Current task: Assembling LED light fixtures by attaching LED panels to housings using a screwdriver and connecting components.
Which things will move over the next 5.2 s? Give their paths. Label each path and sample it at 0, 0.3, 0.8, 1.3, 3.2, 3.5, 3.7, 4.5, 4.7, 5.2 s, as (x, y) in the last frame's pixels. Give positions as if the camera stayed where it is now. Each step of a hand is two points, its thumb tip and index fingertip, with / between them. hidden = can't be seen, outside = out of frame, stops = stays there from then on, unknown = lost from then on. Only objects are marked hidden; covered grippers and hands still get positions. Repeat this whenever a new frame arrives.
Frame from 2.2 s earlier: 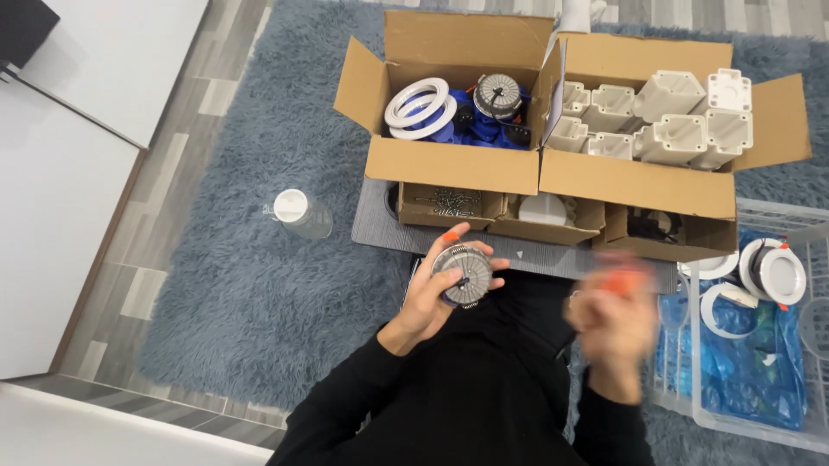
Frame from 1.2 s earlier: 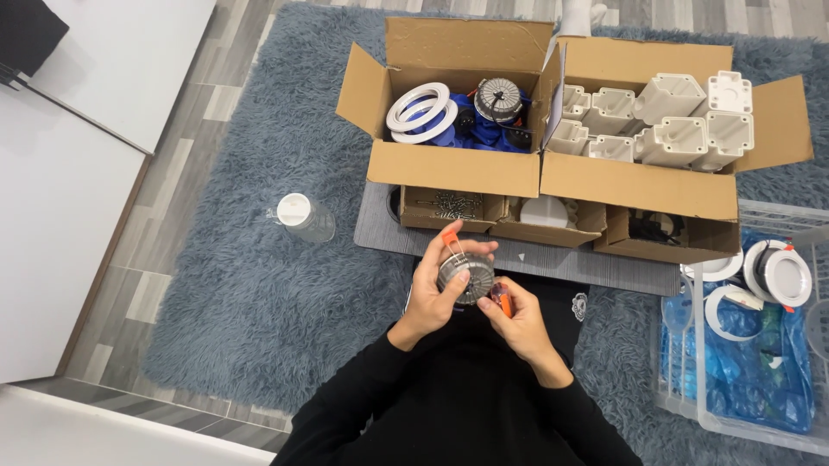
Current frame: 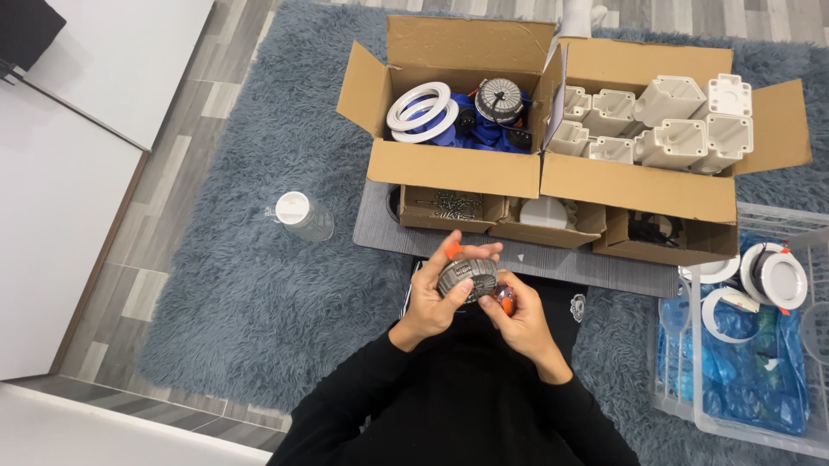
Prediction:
orange-handled screwdriver: (505, 300) (509, 301) (519, 300) (481, 313) (482, 321) stops
finned silver LED housing with orange clips: (468, 278) (474, 277) (492, 257) (514, 114) (474, 126) stops
small white trim ring: (782, 280) (782, 280) (782, 280) (782, 280) hidden (511, 336) (463, 317) (423, 276) (424, 283) (425, 286)
small frosted diffuser disc: (782, 280) (782, 280) (782, 280) (782, 280) hidden (513, 337) (467, 322) (447, 290) stops
left hand: (472, 278)/(458, 228) (487, 284)/(486, 239) (506, 263)/(515, 210) (529, 109)/(521, 92) (522, 327)/(531, 306) (516, 378)/(538, 310) (485, 352)/(486, 278) (441, 291)/(438, 240) (432, 289)/(440, 248) (431, 282)/(437, 277)
right hand: (479, 294)/(481, 291) (483, 296)/(483, 293) (489, 294)/(494, 278) (464, 317)/(464, 301) unknown

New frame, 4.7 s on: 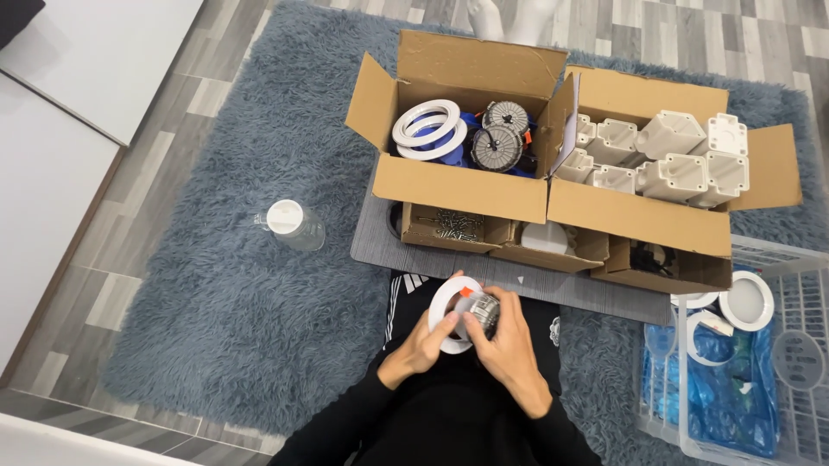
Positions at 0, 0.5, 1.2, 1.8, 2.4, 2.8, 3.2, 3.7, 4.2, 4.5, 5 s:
finned silver LED housing with orange clips: (481, 313) (478, 319) (509, 361) (568, 326) (526, 362) (536, 357) (523, 308) (507, 129) (489, 118) stops
small white trim ring: (453, 315) (450, 315) (458, 307) (456, 308) (489, 311) (474, 216) (428, 128) (417, 118) stops
small frosted diffuser disc: (464, 311) (460, 313) (478, 320) (549, 236) stops
large white trim ring: (694, 299) (694, 299) (694, 299) (694, 299) (694, 299) (694, 299) (694, 299) (694, 299) (694, 299) (694, 299) (713, 272)
large frosted diffuser disc: (694, 296) (694, 296) hidden hidden hidden hidden hidden hidden hidden hidden (713, 272)
left hand: (456, 318)/(461, 274) (452, 309)/(457, 304) (459, 311)/(456, 302) (445, 287)/(454, 288) (470, 312)/(475, 290) (439, 228)/(443, 227) (429, 150)/(432, 138) (448, 193)/(455, 175) (485, 295)/(499, 283) (502, 345)/(514, 333) (487, 347)/(494, 336)
right hand: (467, 319)/(485, 290) (455, 328)/(480, 289) (498, 328)/(497, 321) (565, 295)/(576, 269) (528, 321)/(515, 321) (547, 327)/(524, 308) (533, 318)/(523, 294) (516, 132)/(521, 104) (710, 251)/(732, 233) (733, 304)/(745, 314) (736, 280)/(742, 284)

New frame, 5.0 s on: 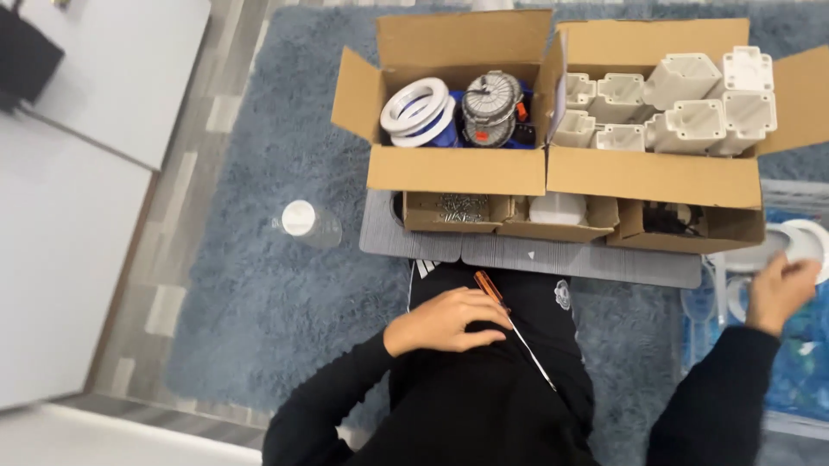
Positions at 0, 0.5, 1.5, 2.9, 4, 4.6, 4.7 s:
large white trim ring: (751, 247) (761, 371) (454, 293) (465, 282) (402, 263) (429, 268) (435, 268)
large frosted diffuser disc: (751, 247) (760, 370) hidden hidden (403, 261) (453, 285) (464, 291)
gray LED panel housing with white wire: hidden hidden (468, 291) (478, 284) (464, 345) (456, 335) (456, 335)
left hand: (497, 337)/(505, 325) (514, 357)/(527, 330) (471, 347)/(460, 248) (470, 330)/(474, 242) (361, 265)/(388, 240) (423, 278)/(437, 253) (436, 283)/(441, 245)
right hand: (785, 253)/(792, 257) (785, 384)/(793, 350) (469, 320)/(480, 256) (481, 298)/(486, 255) (454, 355)/(452, 328) (500, 299)/(494, 268) (486, 305)/(487, 271)

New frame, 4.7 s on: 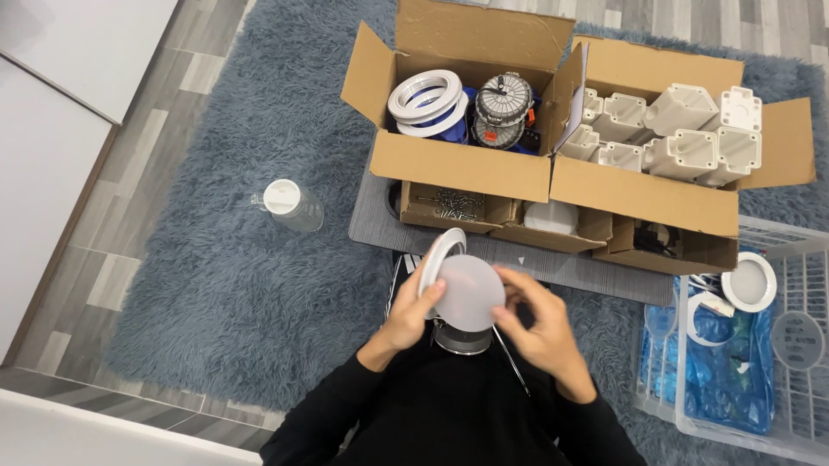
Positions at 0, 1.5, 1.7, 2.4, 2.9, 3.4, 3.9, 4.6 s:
orange-handled screwdriver: (503, 346) (503, 346) (503, 346) (477, 305) (505, 318) (597, 306) (549, 269) (536, 247)
large white trim ring: (440, 268) (501, 283) (481, 220) (429, 102) (429, 102) (429, 102) hidden hidden
large frosted diffuser disc: (468, 293) (536, 223) stops
gray LED panel housing with white wire: (462, 338) (462, 338) (462, 338) (462, 338) (469, 343) (459, 318) (455, 280) (460, 282)
left hand: (441, 283)/(445, 245) (462, 280)/(466, 275) (434, 226)/(431, 214) (451, 163)/(448, 141) (467, 367)/(480, 328) (454, 308)/(473, 298) (429, 263)/(469, 264) (435, 264)/(472, 267)
right hand: (492, 308)/(493, 274) (525, 283)/(538, 258) (508, 295)/(512, 269) (473, 310)/(479, 287) (506, 328)/(507, 317) (619, 329)/(627, 298) (593, 305)/(584, 287) (577, 275)/(608, 275)

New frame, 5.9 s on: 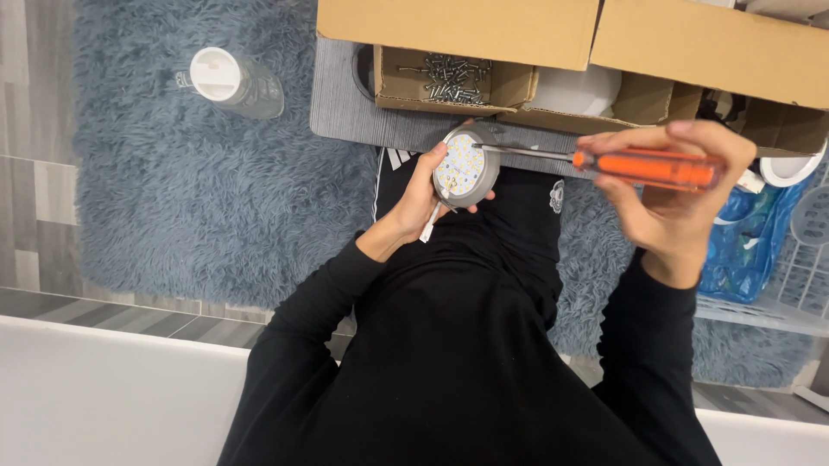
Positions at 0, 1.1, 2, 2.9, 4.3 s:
orange-handled screwdriver: (596, 160) (604, 171) (591, 187) (568, 202) (588, 192)
left hand: (439, 144)/(476, 125) (432, 134)/(482, 134) (431, 133)/(482, 136) (431, 132)/(481, 134) (436, 125)/(478, 135)
right hand: (587, 174)/(678, 133) (619, 167)/(728, 146) (601, 194)/(722, 161) (558, 207)/(662, 173) (556, 161)/(660, 104)

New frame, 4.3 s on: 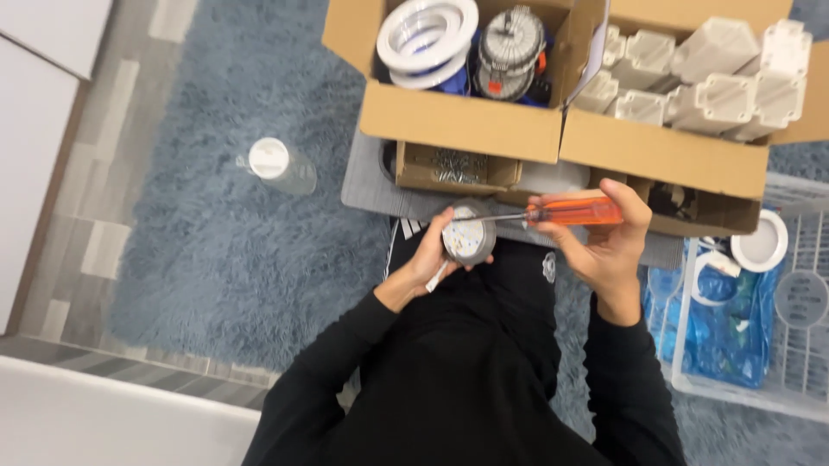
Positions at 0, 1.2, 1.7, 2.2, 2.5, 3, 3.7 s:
orange-handled screwdriver: (544, 214) (523, 297) (560, 279) (560, 272) (548, 270) (494, 284) (474, 274)
gray LED panel housing with white wire: (468, 234) (473, 247) (484, 247) (494, 241) (500, 237) outside (541, 16)
left hand: (444, 204)/(479, 215) (465, 251)/(468, 199) (458, 280)/(436, 243) (467, 255)/(445, 226) (485, 243)/(480, 205) outside (608, 42)/(621, 31)
right hand: (539, 225)/(606, 181) (490, 293)/(499, 276) (522, 269)/(542, 260) (520, 267)/(541, 255) (513, 265)/(539, 238) (482, 291)/(479, 275) (650, 275)/(650, 259)

